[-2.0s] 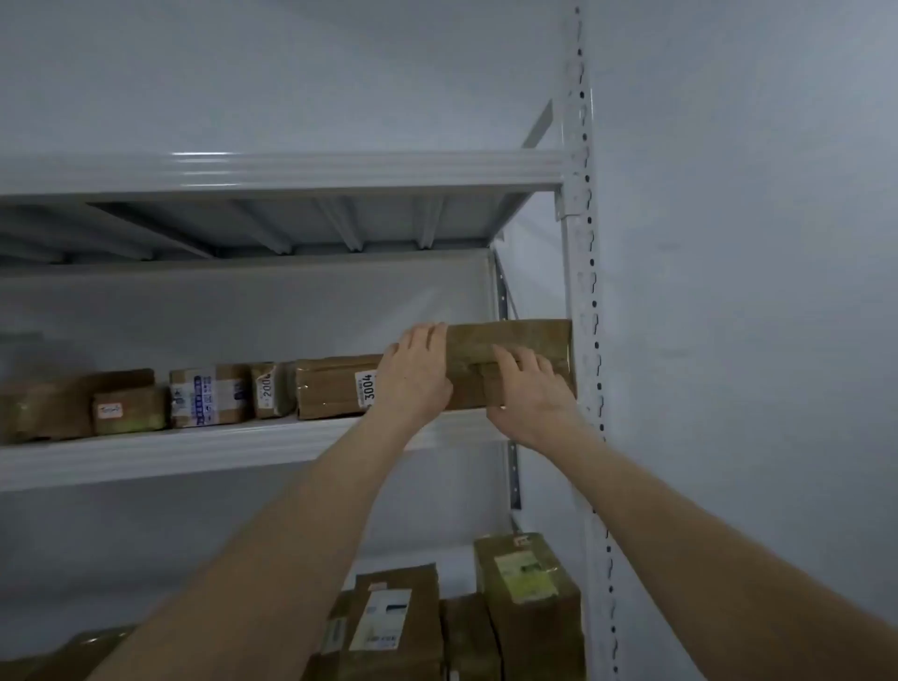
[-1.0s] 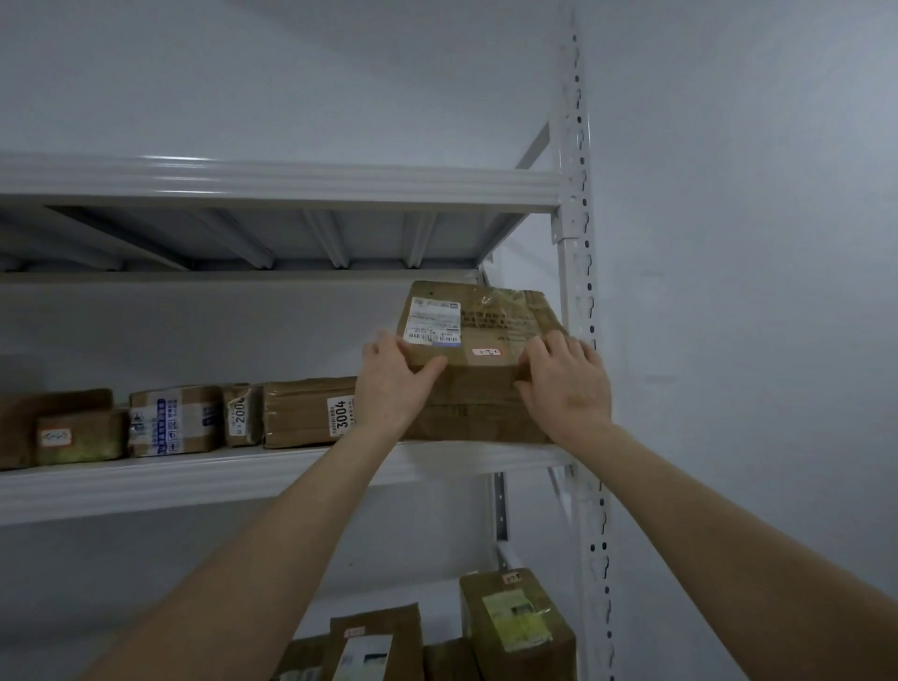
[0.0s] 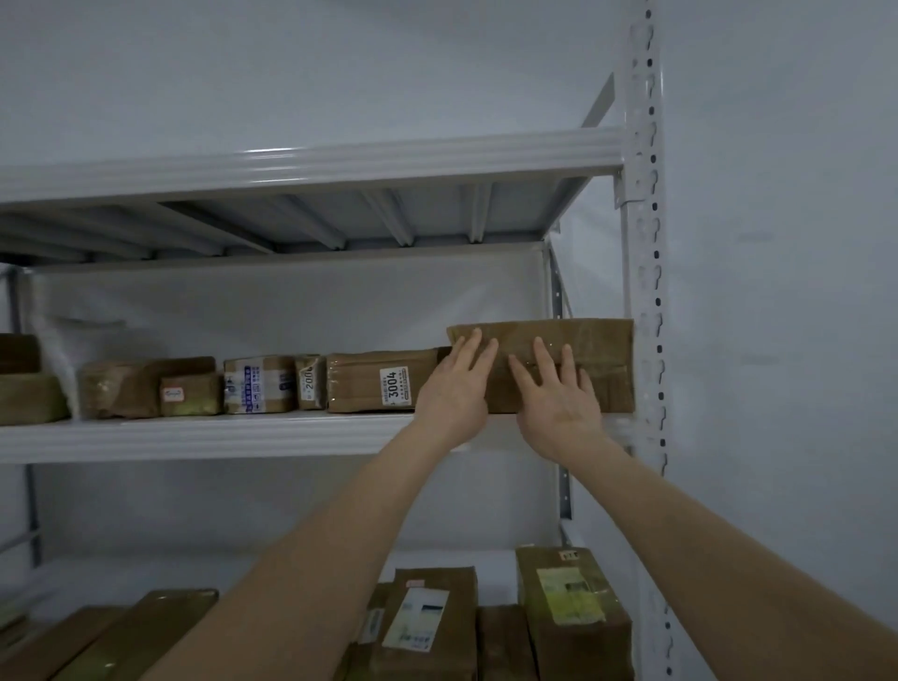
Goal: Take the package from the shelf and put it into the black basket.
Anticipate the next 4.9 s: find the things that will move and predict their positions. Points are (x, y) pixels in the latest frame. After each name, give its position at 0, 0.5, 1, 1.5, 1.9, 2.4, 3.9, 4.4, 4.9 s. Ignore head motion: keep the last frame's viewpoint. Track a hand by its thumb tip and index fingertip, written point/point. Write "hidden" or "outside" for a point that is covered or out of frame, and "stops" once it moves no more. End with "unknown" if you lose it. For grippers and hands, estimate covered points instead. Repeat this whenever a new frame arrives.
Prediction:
flat cardboard box labeled 3004: (382, 381) (382, 381) (365, 386) (369, 377) (355, 348) (380, 383) (414, 378) stops
small box labeled 2008: (312, 382) (312, 382) (312, 382) (312, 382) (312, 382) (312, 382) (299, 386) (277, 381) (275, 410)
left hand: (470, 391)/(488, 334) (335, 354)/(317, 322) (335, 350)/(324, 335) (308, 410)/(305, 382) (283, 374)/(285, 350) (340, 388)/(348, 348) (251, 372)/(256, 341) (272, 387)/(282, 397) (237, 436)/(242, 423)
right hand: (521, 401)/(511, 349) (433, 371)/(447, 327) (404, 349)/(438, 336) (402, 418)/(438, 384) (395, 379)/(424, 334) (386, 387)/(386, 339) (289, 356)/(312, 355) (259, 411)/(275, 391) (267, 457)/(312, 417)

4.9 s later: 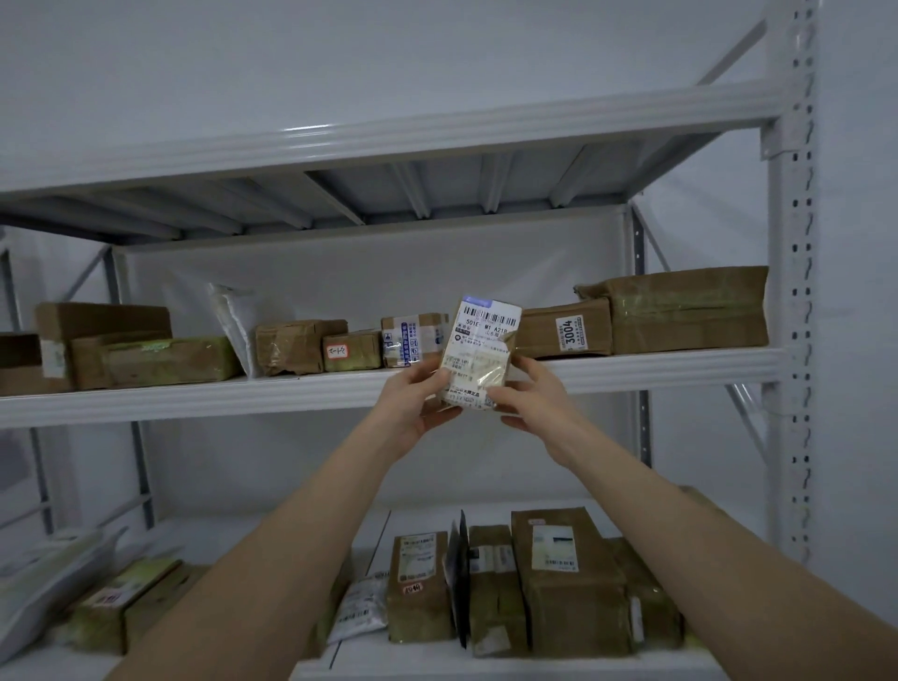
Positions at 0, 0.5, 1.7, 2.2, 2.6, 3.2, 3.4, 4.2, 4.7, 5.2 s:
small box labeled 2008: (478, 352) (478, 329) (466, 349) stops
small box with blue-and-white tape: (414, 340) (414, 340) (414, 340) (414, 340) (410, 338) (407, 325) (409, 334) (407, 391) (410, 428) (407, 467)
left hand: (451, 375)/(452, 365) (456, 352)/(449, 338) (451, 325)/(454, 306) (375, 314)/(371, 299) (383, 306)/(387, 308) (369, 364)/(374, 339) (355, 349)/(371, 339) (360, 409)/(371, 364) (366, 400)/(372, 420) (378, 455)/(380, 478)
right hand: (484, 392)/(503, 360) (498, 356)/(507, 333) (470, 342)/(461, 325) (432, 318)/(439, 300) (422, 302)/(432, 312) (411, 341)/(435, 319) (422, 358)/(435, 325) (441, 371)/(430, 386) (437, 418)/(432, 411) (444, 442)/(496, 452)

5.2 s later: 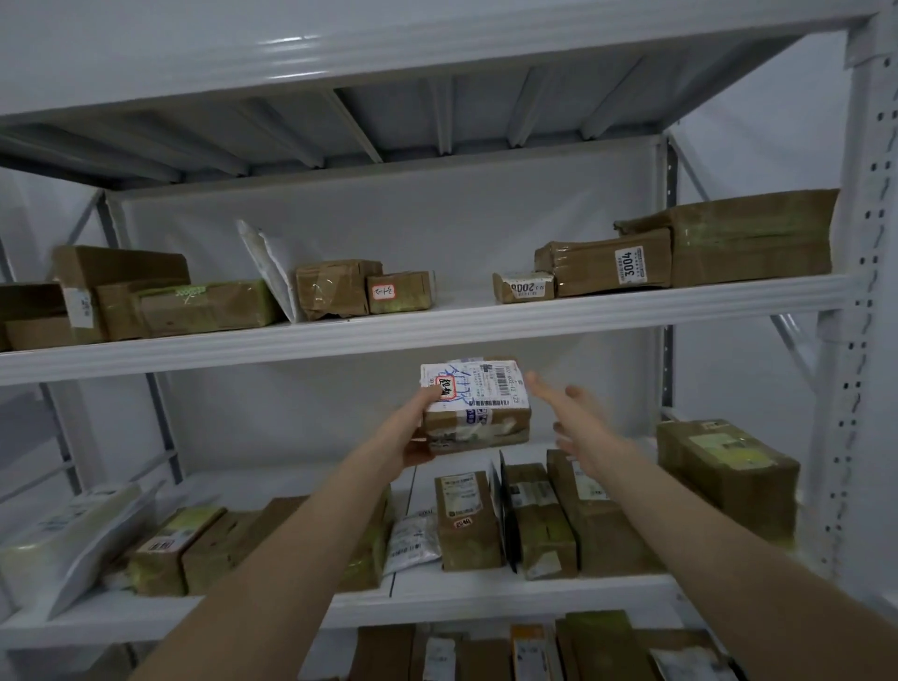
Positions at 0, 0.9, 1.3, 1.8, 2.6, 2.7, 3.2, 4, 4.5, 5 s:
small box with blue-and-white tape: (474, 404) (484, 501) (428, 543) (284, 572) outside outside outside outside outside outside
left hand: (447, 393)/(448, 416) (456, 503)/(454, 484) (399, 568)/(403, 532) (254, 600)/(262, 569) outside outside outside outside outside outside
right hand: (521, 375)/(560, 387) (506, 508)/(507, 496) (455, 553)/(456, 531) (304, 587)/(315, 562) outside outside outside outside outside outside

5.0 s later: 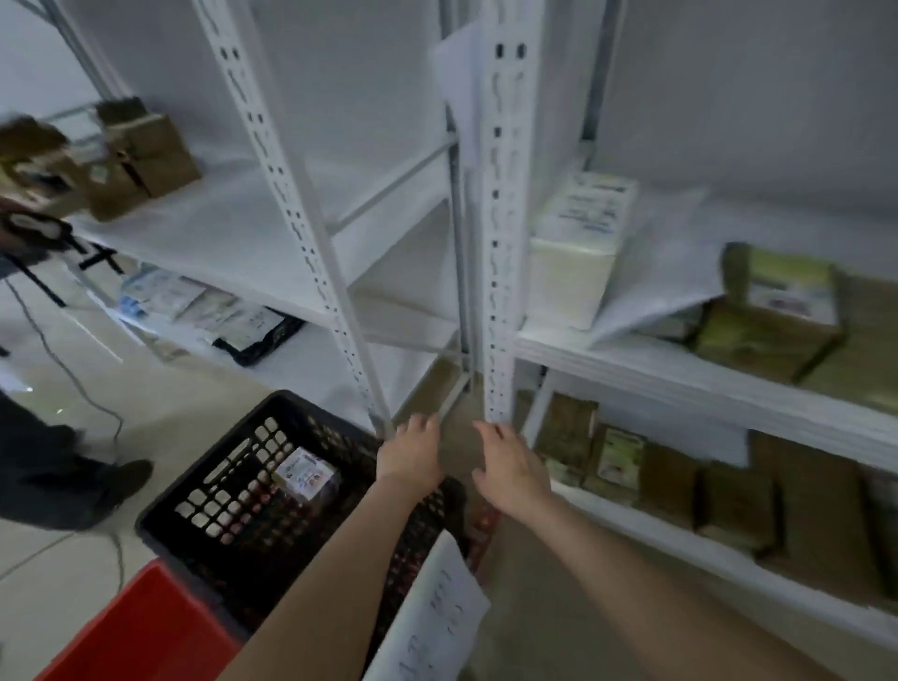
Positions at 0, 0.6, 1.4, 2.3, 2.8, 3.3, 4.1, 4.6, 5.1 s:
left hand: (437, 463)/(436, 412) outside unknown
right hand: (472, 461)/(473, 417) outside unknown

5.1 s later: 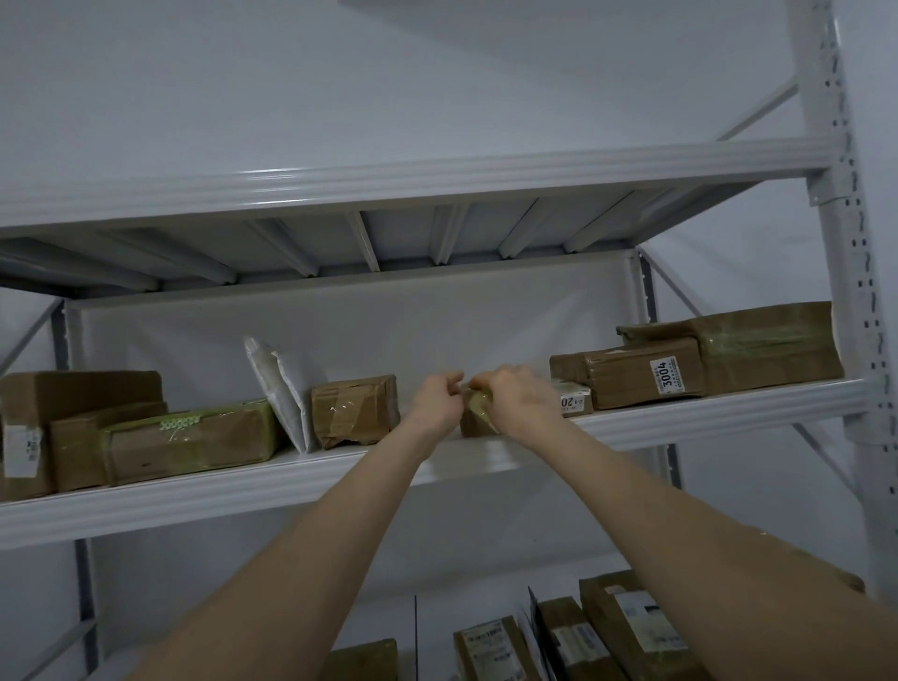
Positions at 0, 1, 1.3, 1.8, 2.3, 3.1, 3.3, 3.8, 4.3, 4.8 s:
small yellow-taped box with red sticker: (481, 410) (506, 402) stops
brown box with white shipping label: (354, 410) (384, 408) (392, 393) (398, 369) (389, 382) (377, 393) (375, 394) (356, 519) outside outside
left hand: (463, 396)/(455, 373) (357, 370)/(343, 378) (370, 384)/(366, 389) (337, 394)/(356, 365) (336, 376)/(352, 362) (352, 396)/(343, 379) (340, 391)/(335, 379) (299, 439)/(297, 424) outside outside
right hand: (480, 391)/(465, 380) (395, 371)/(400, 373) (409, 376)/(425, 370) (443, 387)/(428, 374) (437, 400)/(423, 376) (416, 422)/(409, 398) (400, 397)/(409, 388) (383, 468)/(382, 462) (287, 596)/(319, 578) outside

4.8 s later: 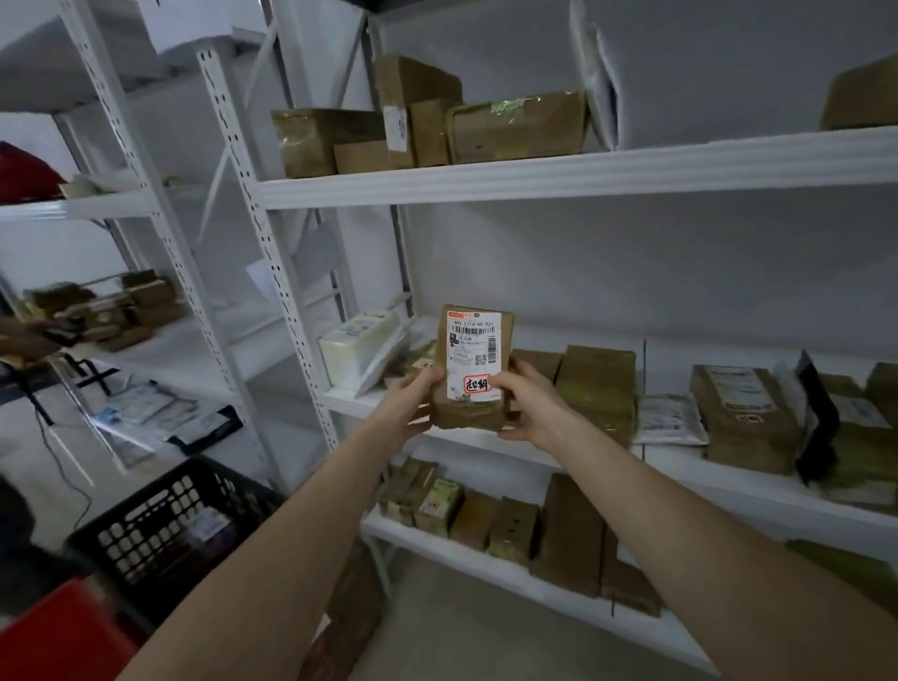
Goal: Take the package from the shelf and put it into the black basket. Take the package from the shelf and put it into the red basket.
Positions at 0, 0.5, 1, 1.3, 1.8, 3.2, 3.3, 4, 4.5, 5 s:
brown box with white shipping label: (473, 366) (334, 428) (268, 458) (229, 479) (168, 521) (164, 522) (164, 522) hidden hidden hidden
left hand: (444, 374)/(442, 373) (340, 446)/(337, 429) (261, 486)/(260, 475) (223, 506)/(216, 499) (178, 538)/(161, 545) (251, 516)/(248, 484) (274, 511)/(273, 479) (420, 411)/(433, 373) (551, 222)/(569, 180) (573, 93)/(575, 41)
right hand: (487, 385)/(490, 360) (373, 439)/(380, 422) (300, 475)/(303, 464) (261, 491)/(259, 482) (199, 535)/(202, 526) (270, 500)/(276, 477) (295, 492)/(300, 467) (446, 404)/(456, 372) (601, 224)/(604, 180) (595, 79)/(653, 56)

